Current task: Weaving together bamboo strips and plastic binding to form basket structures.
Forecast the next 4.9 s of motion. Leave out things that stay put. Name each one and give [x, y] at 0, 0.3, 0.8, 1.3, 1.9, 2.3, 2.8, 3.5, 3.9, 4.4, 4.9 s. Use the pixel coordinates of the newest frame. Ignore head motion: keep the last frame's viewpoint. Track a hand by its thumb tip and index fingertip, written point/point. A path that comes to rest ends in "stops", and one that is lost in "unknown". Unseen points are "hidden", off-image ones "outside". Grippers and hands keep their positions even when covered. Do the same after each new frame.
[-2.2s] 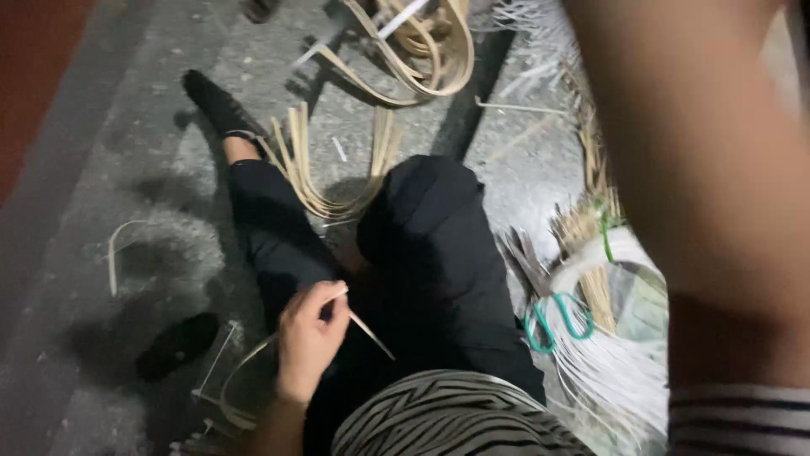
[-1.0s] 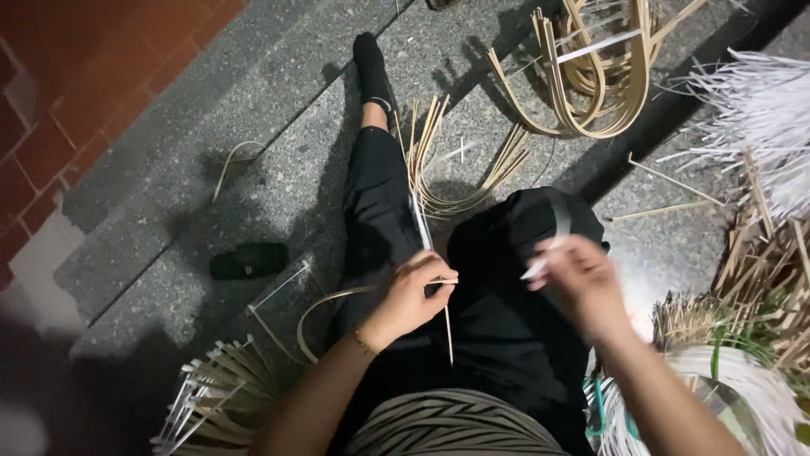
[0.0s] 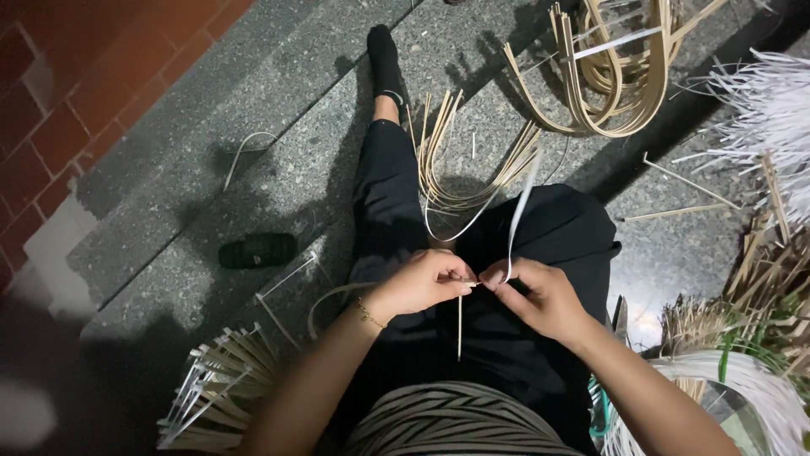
bent bamboo frame with crosspiece: [459, 310] [459, 310] [462, 313] [467, 313] [465, 314] [465, 317] [466, 321] [459, 309] [464, 311] [465, 321] [474, 323]
white plastic binding strip: [525, 190] [533, 201] [581, 241] [551, 233] [438, 208] [492, 202] [536, 225] [466, 226] [475, 241] [456, 238] [465, 237]
left hand: [469, 291]/[468, 284] [468, 289]/[469, 281] [471, 291]/[474, 282] [473, 292]/[466, 282] [474, 289]/[476, 287] [479, 287]/[472, 282] [481, 288]/[467, 285] [461, 284]/[467, 281] [466, 286]/[472, 279] [461, 296]/[470, 290] [468, 310]/[472, 305]
right hand: [495, 288]/[491, 279] [495, 296]/[490, 287] [498, 301]/[492, 292] [487, 275]/[485, 270] [478, 322]/[487, 325] [495, 292]/[505, 282] [483, 284]/[477, 282] [481, 279]/[485, 275] [480, 320]/[485, 319] [470, 315]/[464, 315] [474, 272]/[481, 279]

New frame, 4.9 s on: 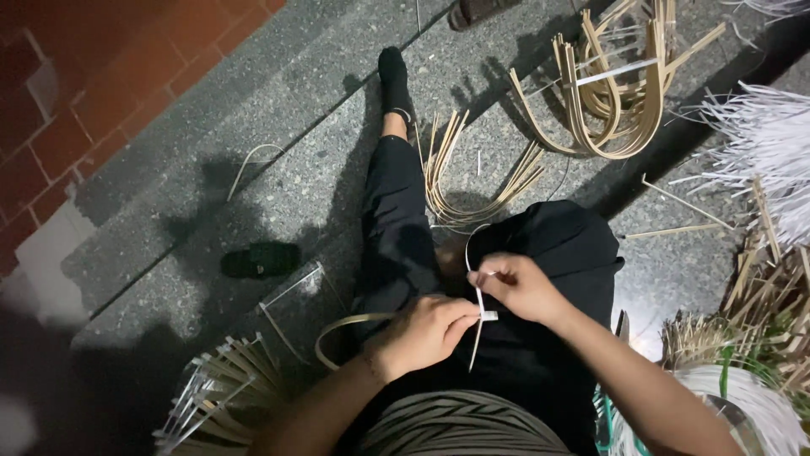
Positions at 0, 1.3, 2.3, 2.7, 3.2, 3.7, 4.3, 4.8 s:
bent bamboo frame with crosspiece: [478, 332] [462, 315] [468, 328] [456, 313] [467, 331] [438, 302] [465, 307] [460, 301]
white plastic binding strip: [468, 247] [565, 283] [536, 206] [544, 237] [518, 244] [605, 313] [558, 216] [558, 288]
left hand: [472, 319]/[476, 313] [460, 292]/[457, 291] [461, 306]/[462, 304] [453, 304]/[453, 296] [459, 307]/[463, 302] [428, 263]/[425, 264] [438, 292]/[444, 292] [435, 275]/[441, 277]
right hand: [477, 282]/[483, 289] [749, 312]/[743, 301] [451, 268]/[459, 273] [465, 361]/[455, 340] [466, 273]/[465, 294] unknown

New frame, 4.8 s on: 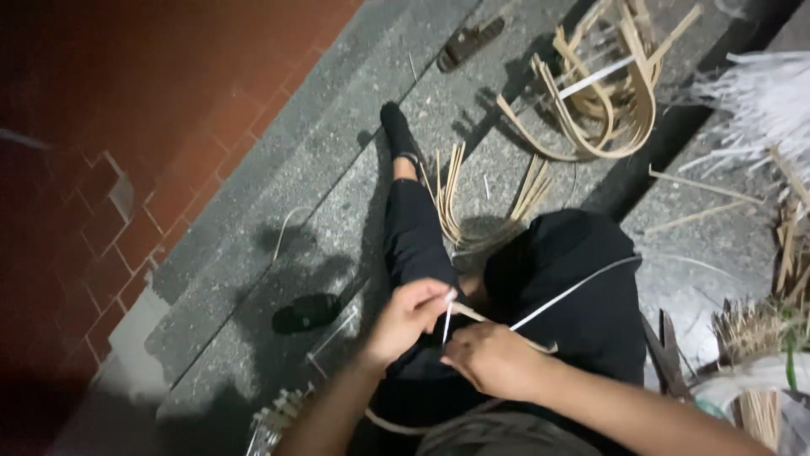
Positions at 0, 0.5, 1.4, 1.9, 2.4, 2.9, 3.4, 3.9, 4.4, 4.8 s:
bent bamboo frame with crosspiece: [475, 317] [427, 259] [486, 346] [475, 317] [483, 335] [483, 344] [467, 338] [469, 328] [474, 340] [471, 329]
white plastic binding strip: [570, 291] [479, 330] [517, 343] [543, 358] [605, 377] [603, 293] [594, 352] [455, 298] [523, 331] [580, 364]
left hand: [446, 295]/[454, 296] [391, 273]/[391, 271] [445, 335]/[438, 317] [432, 302]/[427, 299] [442, 321]/[440, 318] [437, 330]/[438, 335] [427, 332]/[424, 333] [431, 324]/[432, 318] [434, 330]/[432, 330] [430, 311]/[430, 312]
right hand: [450, 364]/[459, 356] [559, 375]/[547, 366] [457, 309]/[455, 307] [452, 360]/[450, 355] [517, 275]/[503, 266] [514, 307]/[495, 275] [444, 343]/[435, 349] [474, 296]/[469, 304] [468, 291]/[468, 295] [466, 383]/[446, 372]

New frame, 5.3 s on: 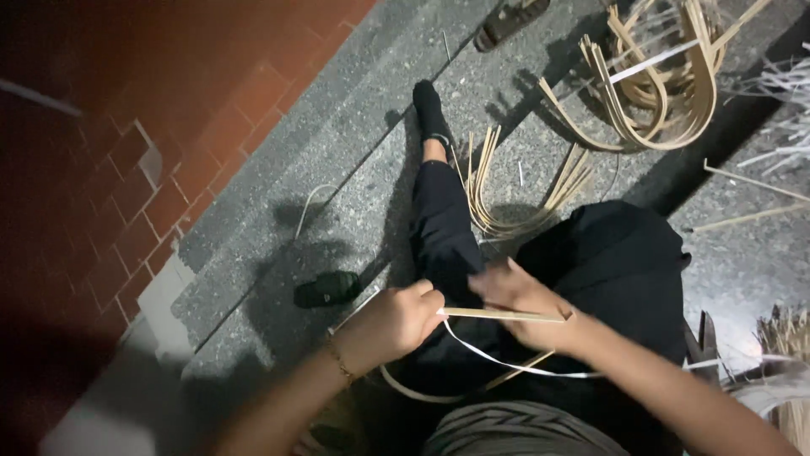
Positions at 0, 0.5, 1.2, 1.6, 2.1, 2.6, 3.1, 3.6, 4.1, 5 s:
bent bamboo frame with crosspiece: [483, 314] [471, 315] [499, 309] [498, 330] [499, 338] [496, 334] [500, 340] [502, 363] [484, 324] [502, 356]
white plastic binding strip: [544, 372] [648, 309] [471, 338] [480, 301] [546, 360] [466, 349] [473, 353] [577, 273] [635, 283] [489, 300]
left hand: [447, 322]/[432, 315] [455, 316]/[445, 311] [460, 307]/[451, 306] [462, 330]/[453, 324] [464, 332]/[459, 324] [457, 318]/[450, 316] [465, 325]/[459, 326] [470, 350]/[457, 344] [472, 330]/[459, 328] [472, 348]/[459, 342]
right hand: [488, 320]/[468, 298] [483, 324]/[493, 324] [490, 363]/[472, 357] [501, 295]/[494, 296] [486, 286]/[487, 295] [475, 369]/[472, 372] [481, 370]/[471, 370] [704, 257]/[708, 249] [509, 347]/[511, 351] [505, 297]/[503, 299]

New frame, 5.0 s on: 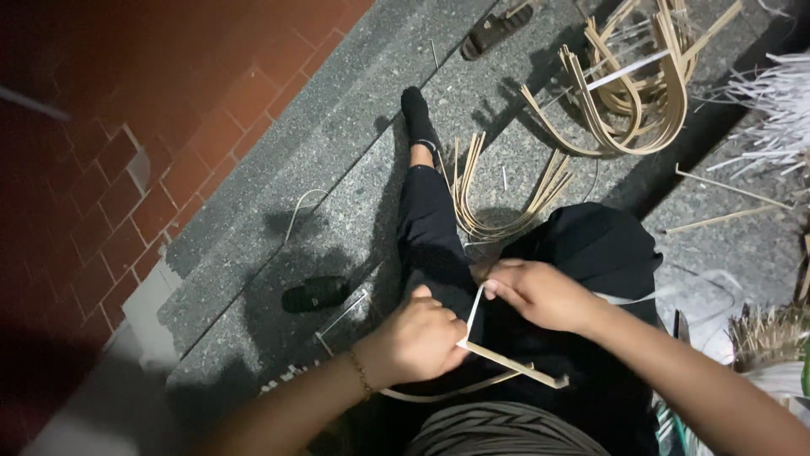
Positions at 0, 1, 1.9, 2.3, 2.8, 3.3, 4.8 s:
bent bamboo frame with crosspiece: [491, 356] [487, 334] [491, 321] [487, 337] [465, 323] [491, 357] [487, 344]
white plastic binding strip: [478, 301] [488, 306] [469, 349] [471, 309] [472, 323] [473, 313] [473, 350]
left hand: [462, 349]/[449, 343] [455, 329]/[442, 331] [460, 319]/[448, 322] [456, 337]/[445, 333] [454, 323]/[447, 327] [464, 355]/[448, 349] [462, 343]/[451, 339]
right hand: [493, 298]/[491, 300] [530, 317]/[526, 321] [481, 384]/[479, 387] [489, 300]/[486, 301] [488, 333]/[494, 334] [484, 299]/[485, 299] [483, 362]/[483, 358]

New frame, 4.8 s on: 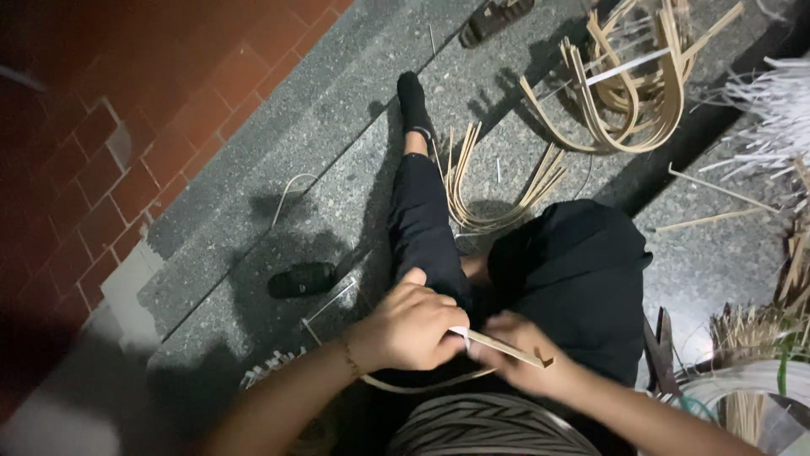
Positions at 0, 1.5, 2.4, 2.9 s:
bent bamboo frame with crosspiece: [483, 339] [482, 336] [484, 368] [483, 332]
white plastic binding strip: [468, 345] [476, 305] [475, 255] [474, 362]
left hand: [458, 337]/[447, 334] [461, 340]/[446, 335] [468, 368]/[456, 358] [460, 332]/[448, 333]
right hand: [478, 356]/[478, 353] [500, 304]/[494, 311] [489, 337]/[472, 328] [492, 390]/[494, 395]

